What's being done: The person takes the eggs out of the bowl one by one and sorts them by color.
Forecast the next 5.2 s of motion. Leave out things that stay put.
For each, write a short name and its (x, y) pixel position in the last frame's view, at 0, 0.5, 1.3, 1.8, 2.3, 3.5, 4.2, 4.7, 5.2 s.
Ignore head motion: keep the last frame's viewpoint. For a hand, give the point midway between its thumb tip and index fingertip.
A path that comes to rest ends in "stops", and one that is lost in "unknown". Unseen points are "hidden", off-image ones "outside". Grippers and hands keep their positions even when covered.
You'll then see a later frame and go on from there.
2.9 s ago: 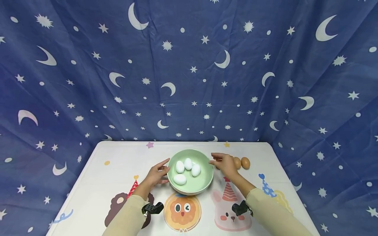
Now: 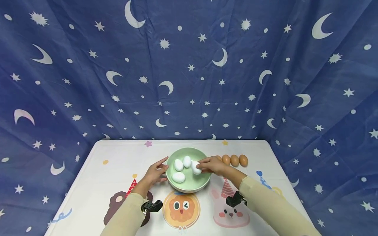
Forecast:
white egg: (197, 168) (213, 165) (222, 174) (221, 176) (220, 175) (228, 175) stops
right hand: (196, 165) (213, 163) (221, 172) (220, 174) (220, 174) (192, 154) (185, 159) stops

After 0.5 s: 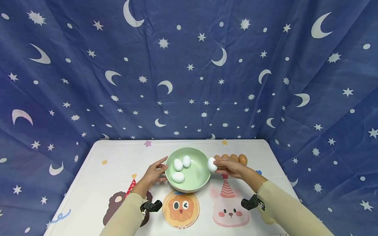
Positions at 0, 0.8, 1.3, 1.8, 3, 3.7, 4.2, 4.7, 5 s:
white egg: (213, 165) (222, 174) (220, 176) (219, 175) (227, 174) stops
right hand: (212, 163) (220, 172) (219, 173) (219, 173) (192, 154) (185, 159) stops

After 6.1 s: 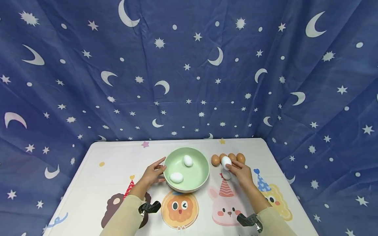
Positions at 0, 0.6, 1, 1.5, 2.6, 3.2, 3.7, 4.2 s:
white egg: (226, 163) (236, 171) stops
right hand: (227, 161) (237, 171) (237, 172) (236, 172) (203, 149) (181, 160) stops

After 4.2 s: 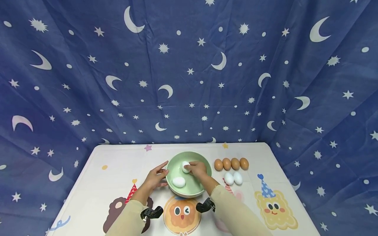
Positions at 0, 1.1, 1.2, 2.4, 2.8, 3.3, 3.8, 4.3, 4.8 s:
white egg: (186, 167) (205, 166) (209, 165) (249, 175) (248, 177) stops
right hand: (186, 165) (206, 165) (209, 164) (247, 174) (246, 177) (244, 178) (243, 177) (244, 176) (246, 171)

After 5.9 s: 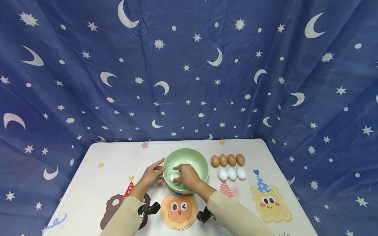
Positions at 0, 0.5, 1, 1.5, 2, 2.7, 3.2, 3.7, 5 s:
white egg: (175, 178) (175, 178) (177, 178) (181, 176) (188, 172) (219, 164) (242, 166) (252, 170) (249, 173)
right hand: (172, 175) (173, 178) (175, 177) (180, 174) (189, 171) (221, 163) (243, 164) (251, 169) (248, 172)

